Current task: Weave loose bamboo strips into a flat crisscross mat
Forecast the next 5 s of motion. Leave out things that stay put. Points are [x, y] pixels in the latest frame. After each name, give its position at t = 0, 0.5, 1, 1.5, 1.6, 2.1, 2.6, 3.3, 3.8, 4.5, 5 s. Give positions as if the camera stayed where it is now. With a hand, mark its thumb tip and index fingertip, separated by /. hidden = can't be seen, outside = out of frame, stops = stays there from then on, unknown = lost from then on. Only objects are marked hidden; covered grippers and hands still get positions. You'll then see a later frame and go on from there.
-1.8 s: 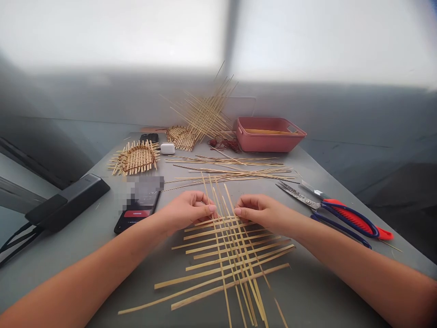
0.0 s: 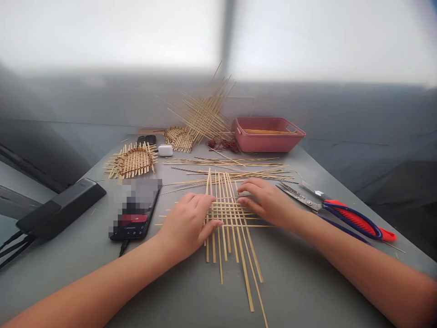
left hand: [219, 221]/[216, 205] [222, 225]/[216, 203] [219, 224]/[216, 202] [220, 225]/[216, 204] [220, 225]/[216, 204] [220, 226]/[215, 206] [216, 229]/[214, 215] [211, 225]/[217, 214] [211, 223]/[217, 215] [208, 223]/[215, 216] [213, 223]/[217, 216]
right hand: [239, 199]/[238, 197] [234, 221]/[230, 198] [223, 225]/[220, 198] [222, 226]/[219, 201] [222, 226]/[220, 202] [222, 225]/[226, 212] [242, 227]/[238, 224] [238, 225]/[241, 230] [239, 223]/[239, 230] [238, 222]/[235, 225] [241, 217]/[239, 221]

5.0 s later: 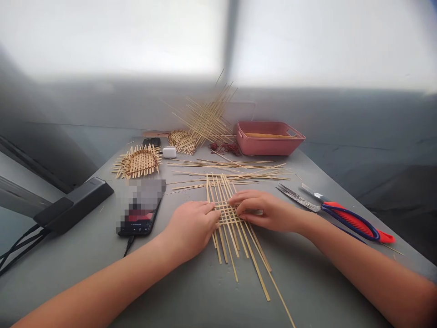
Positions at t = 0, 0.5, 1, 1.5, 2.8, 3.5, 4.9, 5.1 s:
crisscross woven bamboo mat: [226, 213] [230, 220] [231, 240] stops
thin bamboo strip: hidden hidden hidden hidden hidden [234, 157] [260, 144] [280, 133]
left hand: [215, 220]/[219, 214] [212, 210]/[202, 215] [217, 208]/[220, 203] [222, 218]/[221, 206] [222, 212]/[218, 204] [219, 210]/[217, 204] [215, 203]/[222, 205] [215, 205]/[220, 204]
right hand: [242, 215]/[239, 219] [243, 206]/[238, 192] [242, 224]/[236, 209] [249, 157]/[246, 160] [239, 153]/[235, 155] [233, 153]/[234, 156] [251, 147]/[257, 143] [273, 133]/[276, 128]

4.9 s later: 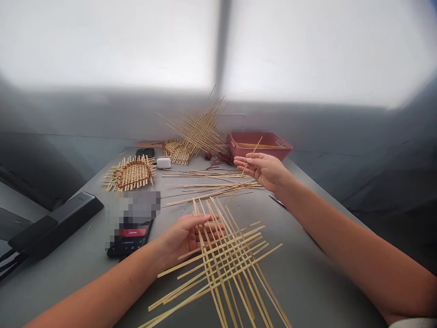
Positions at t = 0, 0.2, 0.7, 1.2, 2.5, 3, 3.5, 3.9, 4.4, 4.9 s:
crisscross woven bamboo mat: [228, 258] [228, 257] [221, 251] [227, 263] [224, 266] [224, 266] [223, 267] [224, 268] stops
thin bamboo strip: [252, 157] [269, 147] [262, 192] [271, 181] [265, 201] [265, 204] [262, 205] [259, 208] [259, 210] [258, 211]
left hand: [211, 217]/[218, 217] [211, 219]/[216, 216] [211, 215]/[211, 206] [219, 224]/[214, 218] [218, 219]/[211, 220] [218, 220]/[211, 219] [216, 220]/[209, 221] [219, 221]/[210, 222] stops
right hand: [243, 159]/[249, 155] [263, 147]/[265, 143] [241, 197]/[248, 207] [240, 196]/[245, 204] [233, 211]/[236, 217] [236, 215]/[236, 224] [235, 211]/[238, 218] [231, 217]/[232, 223] [234, 218]/[234, 226] [223, 221]/[231, 216]

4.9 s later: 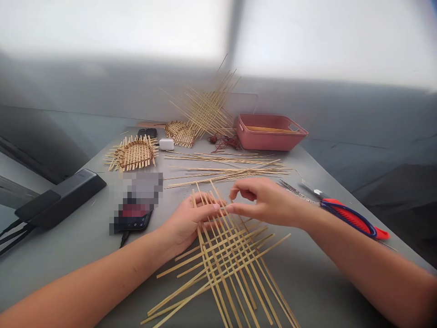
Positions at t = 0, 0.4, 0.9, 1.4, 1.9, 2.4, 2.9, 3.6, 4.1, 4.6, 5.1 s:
thin bamboo strip: [269, 196] [269, 196] [267, 197] [264, 199] [261, 198] [257, 197] [255, 198] [252, 200] [249, 204] [246, 203] [245, 205]
right hand: [229, 204]/[237, 200] [227, 207]/[239, 210] [229, 206]/[238, 206] [231, 224]/[245, 224] [232, 220]/[248, 223] [237, 205]/[241, 213] [236, 199]/[241, 208] [238, 202]/[236, 210] [238, 208]/[231, 197] [240, 208]/[232, 194] [243, 208]/[237, 202]

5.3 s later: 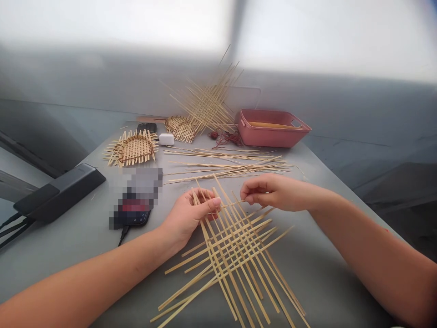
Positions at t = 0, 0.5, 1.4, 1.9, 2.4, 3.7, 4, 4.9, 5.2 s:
crisscross woven bamboo mat: [236, 245] [238, 245] [246, 242] [246, 235] [246, 234] [244, 232] [243, 232] [246, 237] [247, 237]
thin bamboo strip: [247, 200] [244, 201] [241, 201] [241, 196] [240, 195] [239, 192] [238, 192] [237, 196] [237, 197]
left hand: [223, 199]/[212, 199] [224, 197]/[214, 198] [222, 199]/[218, 196] [222, 202]/[218, 193] [220, 211]/[211, 187] [219, 206]/[204, 183] [218, 205]/[213, 192] [225, 200]/[216, 194] [225, 202]/[215, 194]
right hand: [246, 201]/[249, 205] [241, 202]/[243, 205] [243, 202]/[244, 203] [245, 196]/[245, 197] [244, 194]/[245, 196] [245, 195]/[246, 195] [244, 195]/[247, 196] [244, 198]/[245, 198] [249, 197]/[242, 186]

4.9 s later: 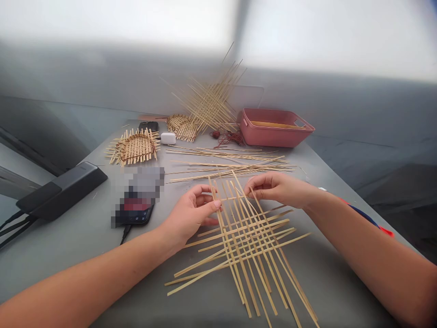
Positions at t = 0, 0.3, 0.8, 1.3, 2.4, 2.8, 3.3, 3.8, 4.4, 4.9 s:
thin bamboo strip: [240, 197] [240, 198] [240, 197] [240, 197] [239, 199] [238, 198] [238, 200] [236, 197] [230, 203] [230, 203]
left hand: [228, 201]/[218, 194] [228, 202]/[217, 194] [226, 199]/[219, 197] [225, 198]/[218, 198] [220, 201]/[215, 200] [220, 200]/[213, 200] [221, 201]/[214, 201] [217, 195]/[211, 185] [227, 227]/[225, 200] [221, 233]/[220, 231]
right hand: [247, 198]/[248, 199] [252, 198]/[244, 186] [252, 197]/[248, 183] [251, 196]/[249, 183] [249, 198]/[245, 187] [261, 194]/[256, 186] [258, 196]/[252, 184] [251, 193]/[248, 185] [236, 231]/[232, 206] [235, 234]/[233, 206]

